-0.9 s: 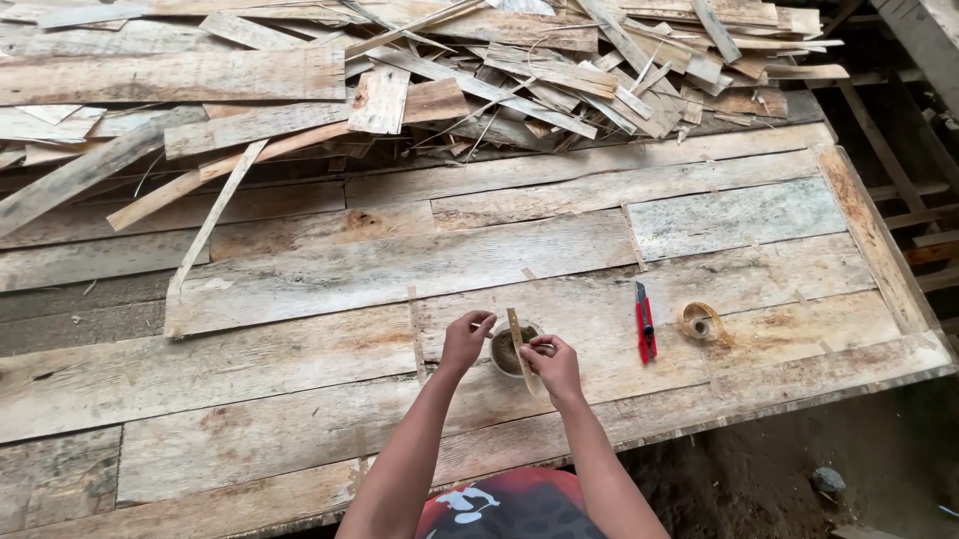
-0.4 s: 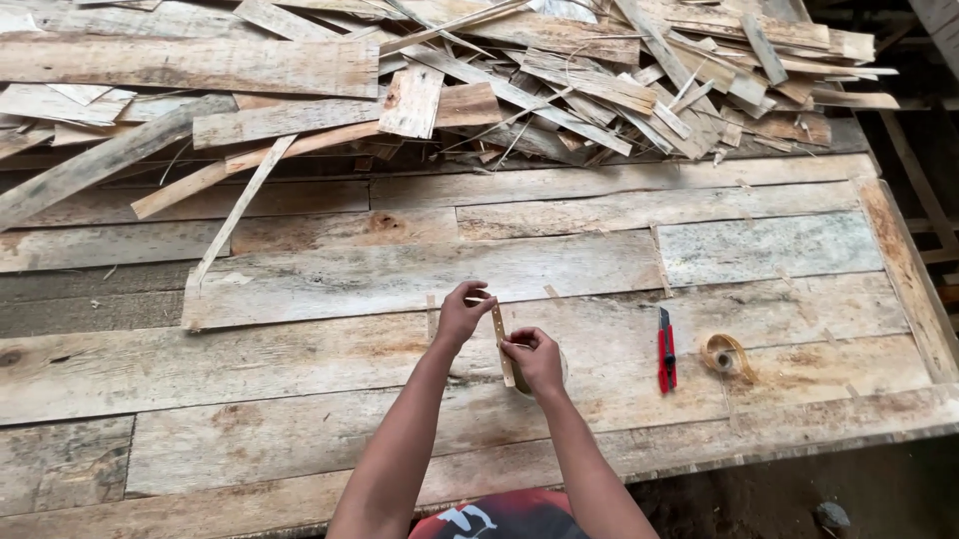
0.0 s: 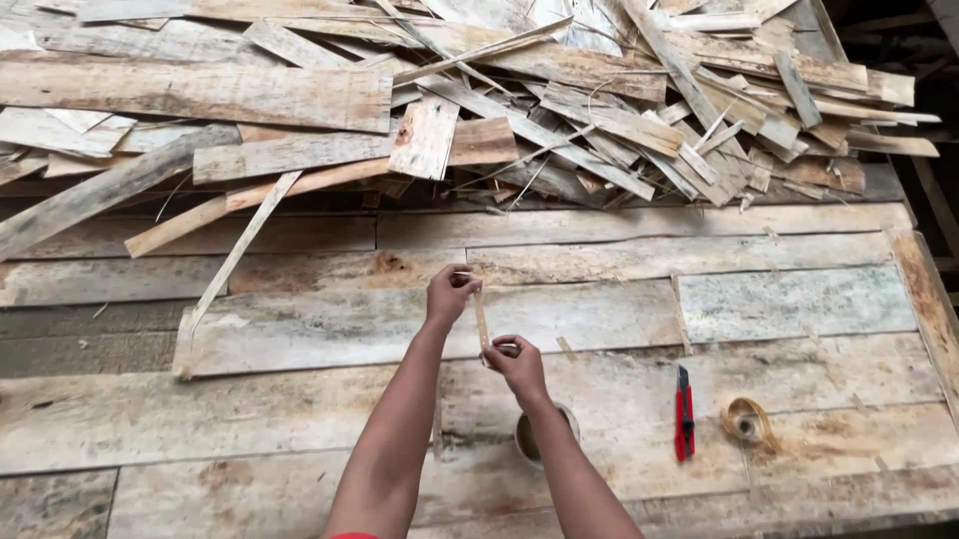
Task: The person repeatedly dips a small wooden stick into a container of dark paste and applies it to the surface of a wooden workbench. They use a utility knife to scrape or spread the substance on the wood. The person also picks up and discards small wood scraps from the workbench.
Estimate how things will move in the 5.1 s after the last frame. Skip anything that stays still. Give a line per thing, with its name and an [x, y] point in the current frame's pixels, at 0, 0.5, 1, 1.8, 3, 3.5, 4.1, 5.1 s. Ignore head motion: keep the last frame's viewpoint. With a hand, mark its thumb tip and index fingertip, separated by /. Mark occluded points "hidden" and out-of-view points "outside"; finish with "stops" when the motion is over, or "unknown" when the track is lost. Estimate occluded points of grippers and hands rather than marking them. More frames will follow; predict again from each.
strip of tan perforated paper tape: [481, 319] [462, 274] [482, 273] [542, 409] [525, 423] [521, 423] [529, 418] [544, 432]
left hand: [481, 284]/[474, 269] [460, 245]/[456, 233] [466, 247]/[453, 226] [521, 418]/[518, 403] [532, 476]/[542, 444] [538, 481]/[542, 444] [537, 478]/[546, 445] [534, 474]/[544, 439]
right hand: [480, 349]/[491, 342] [465, 301]/[475, 297] [481, 305]/[487, 299] [554, 446]/[557, 432] [554, 442]/[561, 448] [549, 441]/[559, 455] [547, 443]/[560, 457] [564, 449]/[576, 454]

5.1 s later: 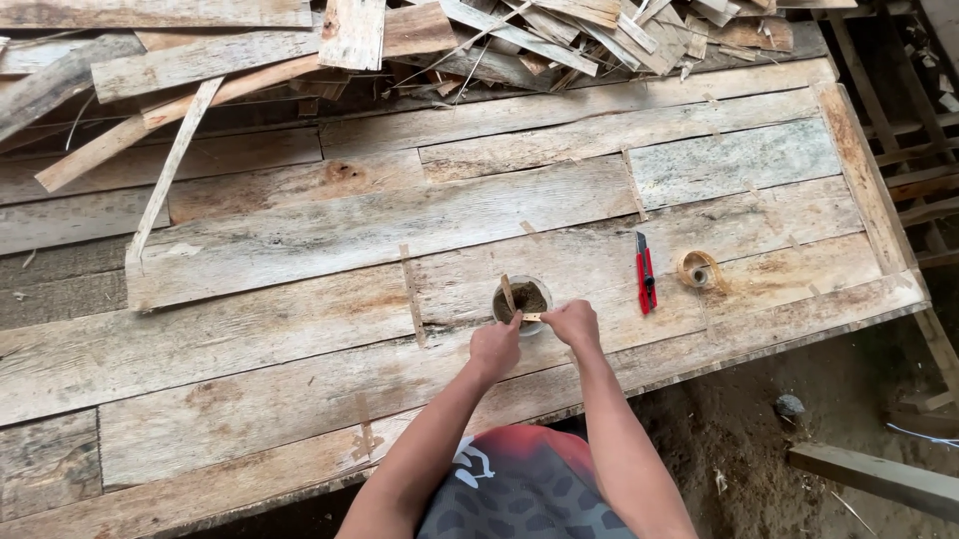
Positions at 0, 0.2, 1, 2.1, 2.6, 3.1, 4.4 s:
strip of tan perforated paper tape: [517, 311] [529, 315] [589, 282] [475, 256] [435, 244] [433, 197] [413, 159]
left hand: [513, 348]/[519, 318] [514, 348]/[520, 319] [535, 320]/[531, 308] [432, 259]/[418, 247] [394, 247]/[380, 237] [401, 178]/[386, 155] [399, 122]/[405, 110]
right hand: [538, 323]/[550, 327] [547, 320]/[556, 322] [621, 290]/[620, 286] [517, 257]/[522, 260] [476, 249]/[487, 241] [464, 221]/[469, 222] [421, 193]/[421, 193]

